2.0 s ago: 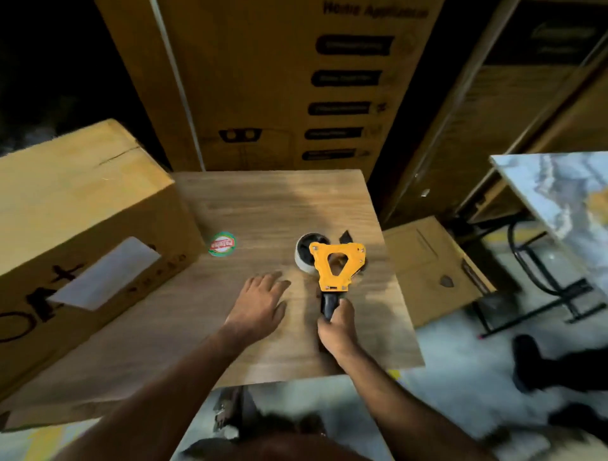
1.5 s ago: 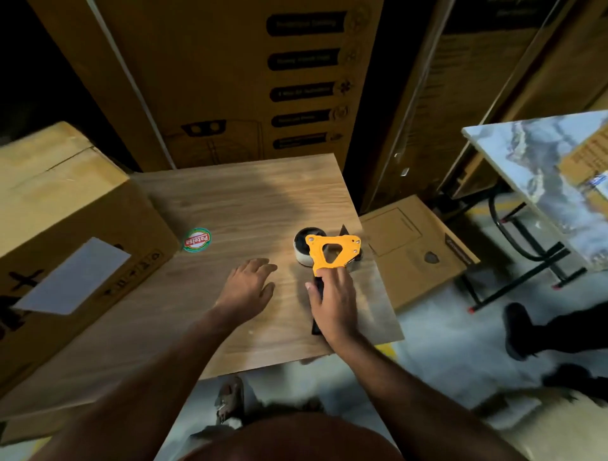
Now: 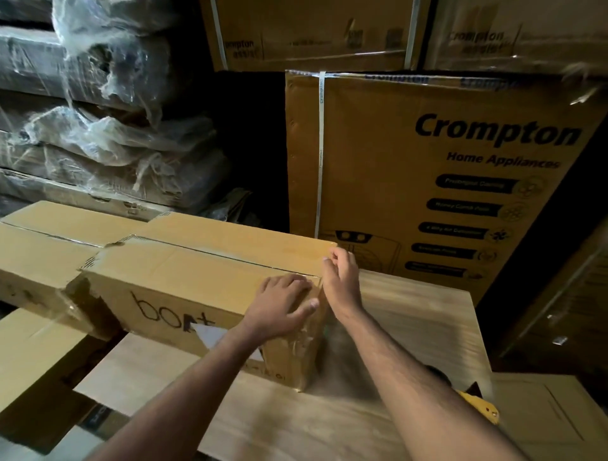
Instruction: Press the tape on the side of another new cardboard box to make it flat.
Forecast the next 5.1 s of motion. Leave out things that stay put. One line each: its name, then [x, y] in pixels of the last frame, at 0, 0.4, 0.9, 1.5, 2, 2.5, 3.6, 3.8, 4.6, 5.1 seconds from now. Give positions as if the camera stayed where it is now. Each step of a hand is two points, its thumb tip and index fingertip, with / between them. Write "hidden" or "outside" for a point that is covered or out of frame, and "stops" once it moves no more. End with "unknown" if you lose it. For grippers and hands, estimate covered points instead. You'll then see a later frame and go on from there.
left hand: [318, 299]/[312, 282] [319, 324]/[313, 282] [316, 335]/[315, 275] [310, 334]/[317, 275] [296, 331]/[313, 274] [300, 331]/[311, 274] [303, 266]/[309, 264] [304, 264]/[308, 255] [306, 264]/[312, 246] [306, 264]/[312, 247]
right hand: [325, 256]/[326, 249] [332, 246]/[340, 245] [333, 257]/[341, 253] [331, 287]/[324, 281] [316, 295]/[319, 277] [298, 331]/[326, 295] [309, 239]/[324, 231] [314, 249]/[317, 243] [323, 249]/[335, 241] [327, 256]/[335, 252]

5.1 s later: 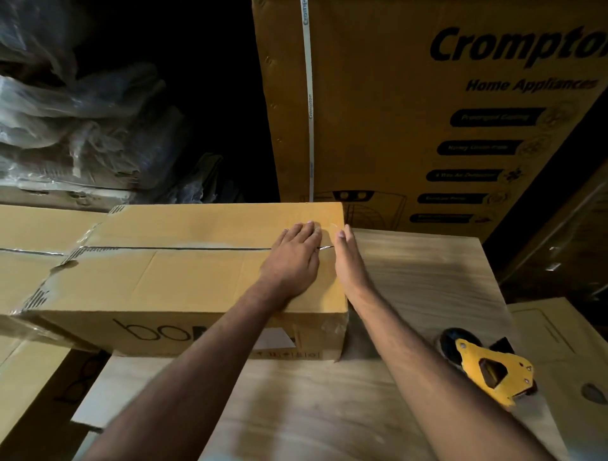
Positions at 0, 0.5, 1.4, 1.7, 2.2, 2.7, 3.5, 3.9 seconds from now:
brown boAt cardboard box: [193, 278] [197, 281] [280, 280] [292, 276] [228, 305] [228, 304] [209, 290] [192, 299]
left hand: [317, 246]/[319, 222] [318, 255]/[308, 245] [356, 362]/[344, 296] [330, 396]/[324, 316] [195, 448]/[154, 369] [121, 415]/[86, 356] [166, 369]/[126, 317] [384, 428]/[388, 388]
right hand: [340, 232]/[346, 223] [329, 313]/[345, 267] [345, 284]/[345, 254] [328, 308]/[343, 270] [165, 355]/[186, 329] [181, 365]/[193, 322] [226, 379]/[232, 316] [467, 427]/[473, 422]

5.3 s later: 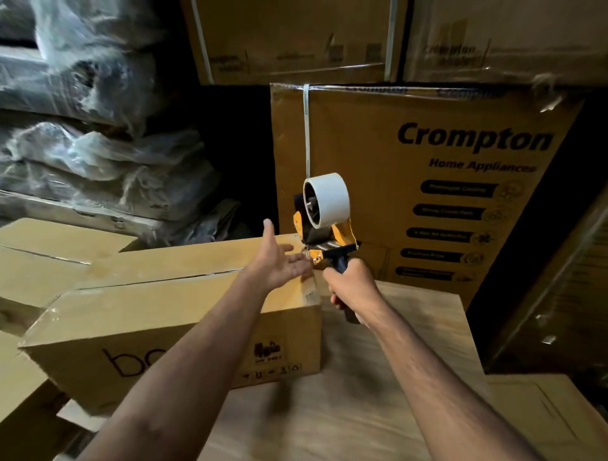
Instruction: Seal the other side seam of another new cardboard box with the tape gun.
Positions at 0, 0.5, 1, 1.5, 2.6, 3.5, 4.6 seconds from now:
yellow tape gun: [329, 238] [300, 207] [301, 204] [304, 217] [308, 229] [322, 275] [351, 343]
left hand: [274, 221]/[301, 247] [296, 221]/[305, 227] [299, 224]/[300, 228] [309, 224]/[303, 230] [300, 232]/[299, 242] [310, 252]/[306, 233] [307, 304]/[314, 275]
right hand: [328, 274]/[330, 284] [315, 253]/[316, 260] [317, 251]/[317, 252] [314, 268]/[316, 267] [313, 276]/[312, 277] [319, 322]/[321, 321] [347, 393]/[352, 401]

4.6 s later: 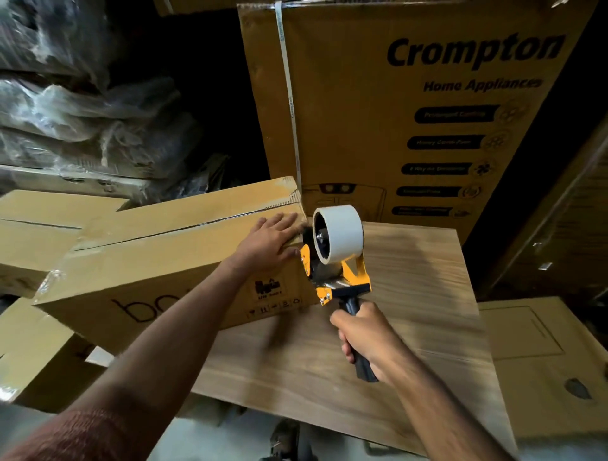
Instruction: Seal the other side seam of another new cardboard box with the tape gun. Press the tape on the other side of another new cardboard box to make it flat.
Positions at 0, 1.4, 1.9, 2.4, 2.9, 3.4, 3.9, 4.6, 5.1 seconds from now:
yellow tape gun: [336, 276] [396, 306] [442, 339] [443, 324] stops
brown boAt cardboard box: [181, 261] [181, 261] [181, 261] [181, 261] [175, 263] [194, 255] stops
left hand: [299, 246]/[304, 218] [345, 320]/[346, 300] [401, 365]/[400, 348] [331, 250]/[331, 238] [304, 236]/[290, 199] [295, 266]/[302, 223] [308, 274]/[302, 222] [301, 223]/[297, 204] [302, 223]/[299, 204]
right hand: [337, 321]/[341, 327] [377, 355]/[385, 340] [422, 381]/[437, 379] [346, 273]/[342, 271] [301, 234]/[299, 207] [306, 246]/[299, 244] [307, 273]/[305, 247] [294, 204]/[307, 195] [316, 179]/[301, 201]

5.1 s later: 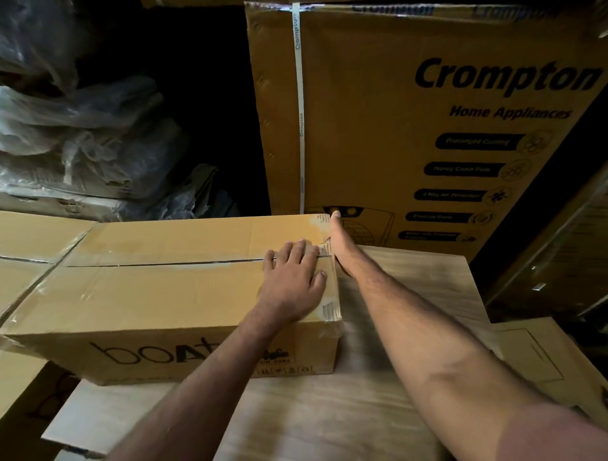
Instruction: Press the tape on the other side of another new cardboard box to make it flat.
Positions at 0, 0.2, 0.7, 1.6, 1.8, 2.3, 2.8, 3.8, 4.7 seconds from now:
left hand: [323, 268]/[315, 242] [323, 269]/[315, 242] [322, 269]/[316, 244] [338, 329]/[332, 271] [327, 337]/[333, 271] [324, 297]/[321, 269] [313, 274]/[309, 250] [310, 264]/[308, 239] [351, 296]/[309, 270]
right hand: [332, 210]/[311, 233] [325, 204]/[314, 221] [353, 256]/[337, 251] [346, 278]/[326, 264] [341, 287]/[329, 267] [329, 333]/[332, 298] [310, 266]/[319, 246] [314, 202]/[314, 194] [348, 327]/[338, 331]

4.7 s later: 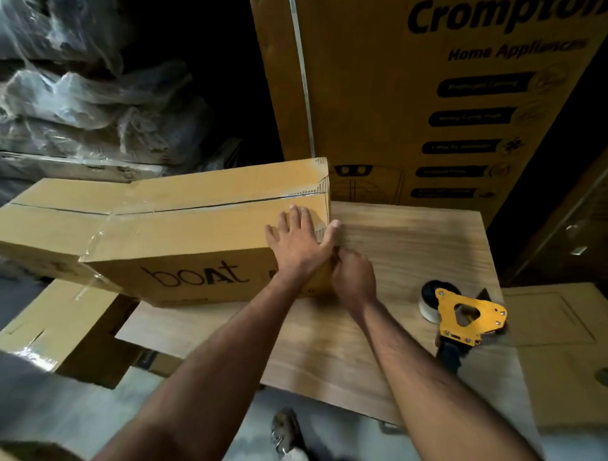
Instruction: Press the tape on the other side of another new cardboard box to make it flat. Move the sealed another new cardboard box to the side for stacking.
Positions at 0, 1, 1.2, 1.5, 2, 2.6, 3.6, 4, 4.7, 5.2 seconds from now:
brown boAt cardboard box: [214, 233] [184, 325] [185, 328] [194, 317] [106, 267] outside outside outside outside outside
left hand: [335, 224]/[304, 208] [147, 397]/[115, 357] [110, 395]/[119, 382] [124, 371]/[156, 372] [31, 397]/[79, 377] outside outside outside outside outside
right hand: [336, 253]/[328, 259] [259, 345]/[273, 332] [266, 331]/[287, 303] [261, 303]/[292, 298] [210, 295]/[216, 288] outside/[5, 275] [41, 283]/[46, 272] [37, 310]/[29, 288] outside outside

